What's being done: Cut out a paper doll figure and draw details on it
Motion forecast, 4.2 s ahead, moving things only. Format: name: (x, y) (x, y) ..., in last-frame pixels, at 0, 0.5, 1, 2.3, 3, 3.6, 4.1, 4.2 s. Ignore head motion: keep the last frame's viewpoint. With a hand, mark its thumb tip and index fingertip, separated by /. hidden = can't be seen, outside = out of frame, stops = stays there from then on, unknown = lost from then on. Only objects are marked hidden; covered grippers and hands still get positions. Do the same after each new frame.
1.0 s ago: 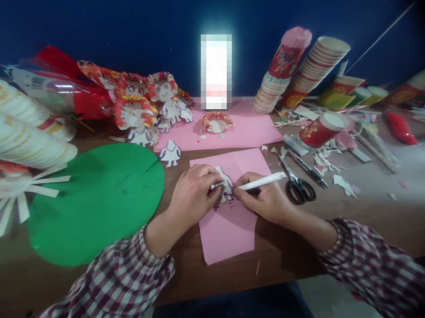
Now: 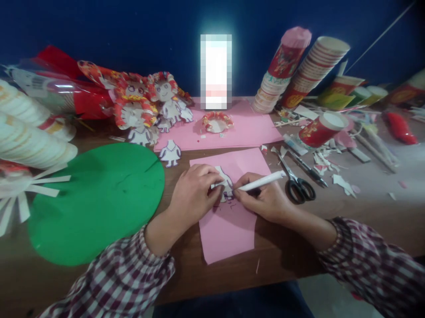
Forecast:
white marker with purple tip: (260, 182) (259, 184) (259, 185) (265, 181) (266, 176) (263, 181) (264, 191) (264, 191)
right hand: (237, 193)/(237, 194) (237, 196)/(237, 196) (238, 197)/(237, 198) (243, 187)/(240, 186) (244, 185)/(244, 185) (242, 187)/(247, 190) (241, 195)/(240, 194) (240, 196)/(240, 194)

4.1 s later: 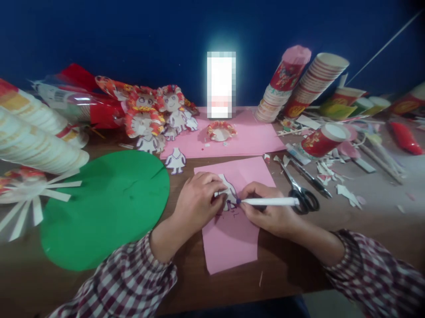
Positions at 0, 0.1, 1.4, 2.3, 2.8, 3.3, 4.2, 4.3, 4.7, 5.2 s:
right hand: (244, 204)/(243, 203) (244, 205)/(243, 204) (239, 210)/(240, 209) (243, 208)/(242, 208) (242, 208)/(242, 208) (241, 209)/(240, 209) (237, 209)/(237, 208) (237, 209)/(237, 208) (237, 209)/(237, 207) (242, 205)/(244, 205)

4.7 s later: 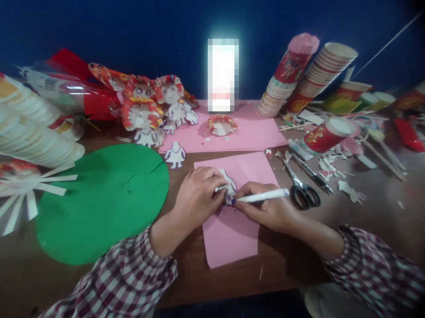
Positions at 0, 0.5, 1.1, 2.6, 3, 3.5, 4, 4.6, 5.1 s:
white marker with purple tip: (262, 196) (268, 192) (274, 188) (263, 194) (264, 195) (262, 196) (265, 192) (263, 194) (267, 188)
right hand: (237, 204)/(238, 202) (244, 200)/(245, 200) (247, 193)/(247, 192) (238, 199)/(238, 199) (238, 201)/(238, 201) (239, 203)/(237, 203) (239, 199)/(239, 199) (239, 203)/(237, 203) (244, 195)/(242, 193)

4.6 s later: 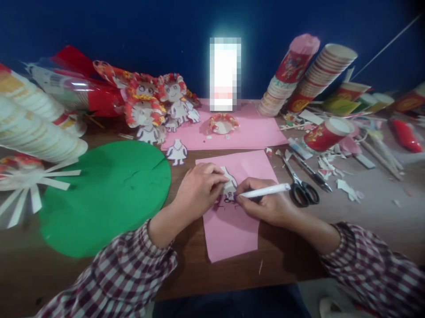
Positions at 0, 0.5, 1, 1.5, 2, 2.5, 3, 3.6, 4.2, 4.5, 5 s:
white marker with purple tip: (264, 191) (268, 184) (282, 179) (265, 175) (259, 177) (260, 177) (254, 180) stops
right hand: (239, 199)/(238, 199) (245, 191)/(243, 189) (256, 186)/(257, 185) (238, 184)/(242, 184) (234, 187)/(237, 187) (234, 185)/(239, 187) (231, 190)/(234, 190) stops

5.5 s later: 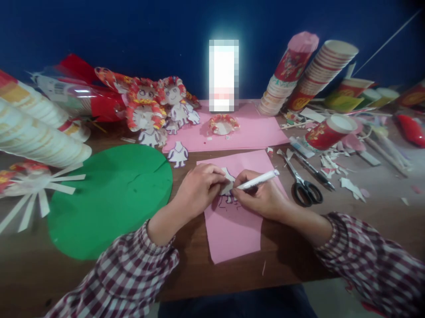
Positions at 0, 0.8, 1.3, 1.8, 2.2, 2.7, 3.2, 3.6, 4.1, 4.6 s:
white marker with purple tip: (257, 180) (259, 179) (255, 181) (252, 183) (267, 170) (277, 166) (269, 166) (271, 163) (270, 163) (270, 157)
left hand: (221, 183)/(230, 183) (221, 183)/(231, 183) (221, 183)/(230, 183) (220, 183)/(228, 183) (216, 177)/(226, 175) (210, 165)/(211, 165) (280, 251)/(263, 248) (243, 212)/(241, 204) (243, 197)/(237, 187) (245, 205)/(234, 189)
right hand: (233, 191)/(237, 191) (234, 192)/(240, 191) (231, 192)/(235, 192) (230, 193)/(233, 193) (244, 178)/(248, 182) (257, 162)/(254, 163) (248, 168)/(246, 168) (250, 165)/(248, 167) (249, 166)/(247, 167) (244, 164)/(245, 166)

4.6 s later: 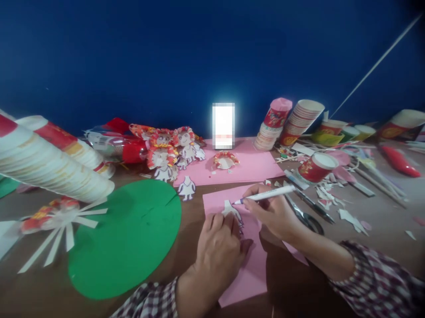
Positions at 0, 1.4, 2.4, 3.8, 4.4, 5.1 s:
white marker with purple tip: (266, 195) (248, 194) stops
right hand: (244, 201)/(246, 202) (230, 202)/(232, 204) (231, 198)/(231, 199) (230, 198)/(232, 201) (231, 201)/(233, 202) (230, 202)/(233, 206)

